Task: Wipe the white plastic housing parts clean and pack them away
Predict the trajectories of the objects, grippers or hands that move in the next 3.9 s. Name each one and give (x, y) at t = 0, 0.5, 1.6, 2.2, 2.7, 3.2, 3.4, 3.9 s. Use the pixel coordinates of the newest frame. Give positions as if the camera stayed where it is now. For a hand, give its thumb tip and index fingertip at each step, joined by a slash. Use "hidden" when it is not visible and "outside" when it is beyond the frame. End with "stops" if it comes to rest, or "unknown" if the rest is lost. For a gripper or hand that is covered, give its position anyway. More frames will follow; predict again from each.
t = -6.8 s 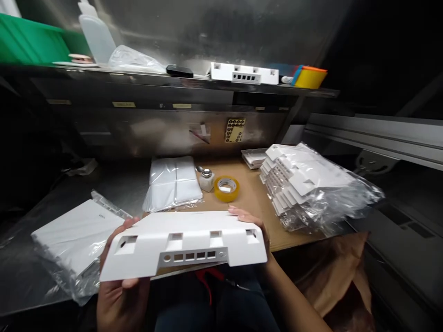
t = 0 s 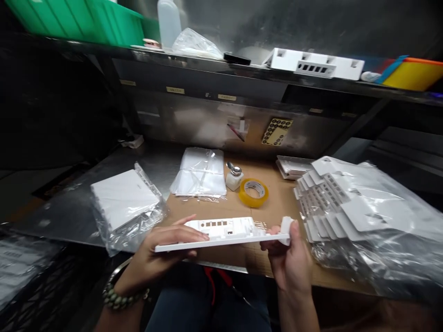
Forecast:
white plastic router housing: (221, 235) (223, 240) (199, 221) (183, 227) (189, 236) (195, 246) (202, 246) (213, 236)
small white wiping pad: (286, 228) (298, 244) (198, 262) (254, 231) (269, 211) (262, 201) (261, 203) (213, 212)
left hand: (194, 249)/(205, 246) (169, 211)/(197, 207) (187, 224)/(176, 195) (151, 240)/(151, 206) unknown
right hand: (294, 221)/(276, 232) (309, 238)/(292, 231) (208, 262)/(202, 256) (258, 237)/(252, 229) (270, 214)/(266, 209) (267, 206)/(265, 199) (266, 207)/(264, 200) (226, 221)/(220, 212)

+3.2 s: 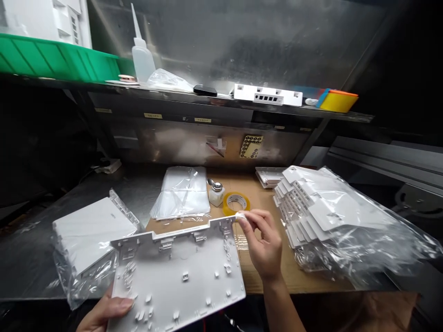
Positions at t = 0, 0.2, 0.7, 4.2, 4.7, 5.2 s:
white plastic router housing: (179, 275) (185, 274) (193, 261) hidden hidden (245, 241)
small white wiping pad: (239, 216) (242, 217) (197, 232) (238, 205) stops
clear plastic bag: hidden hidden hidden hidden outside (174, 222)
left hand: (133, 309)/(130, 256) (150, 301)/(142, 246) (193, 279)/(177, 233) (27, 40)/(15, 38) outside (173, 198)/(169, 181)
right hand: (244, 221)/(240, 214) (244, 221)/(241, 215) (201, 243)/(192, 236) unknown

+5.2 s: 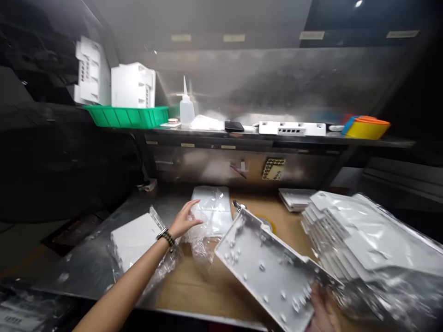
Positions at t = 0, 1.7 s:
white plastic router housing: (273, 269) (237, 245)
clear plastic bag: (204, 242) (193, 233)
left hand: (203, 219)/(200, 202) (175, 239)/(192, 232)
right hand: (311, 282)/(298, 273) (253, 246)/(249, 239)

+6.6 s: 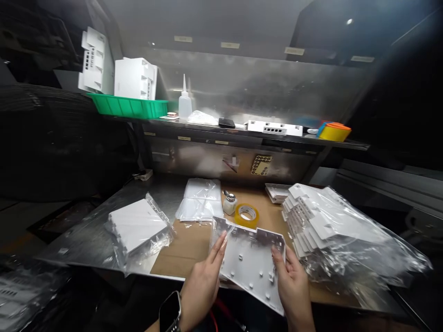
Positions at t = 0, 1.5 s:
white plastic router housing: (248, 261) (220, 228)
clear plastic bag: (246, 266) (235, 247)
left hand: (209, 274)/(231, 235) (202, 289)/(203, 268)
right hand: (270, 246)/(270, 237) (252, 237)/(238, 229)

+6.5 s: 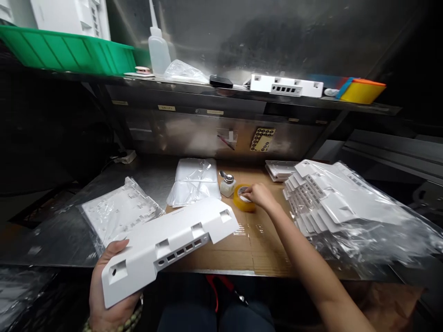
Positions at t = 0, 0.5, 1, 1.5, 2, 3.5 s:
white plastic router housing: hidden hidden hidden (188, 241) (198, 237) (184, 227)
small white wiping pad: (245, 196) (257, 209) (221, 232) (226, 228) (223, 230) (169, 273)
right hand: (241, 188)/(244, 193) (253, 209)/(255, 202) (225, 237)/(221, 231) (231, 235)/(227, 228) (228, 235)/(225, 228) (180, 277)/(173, 270)

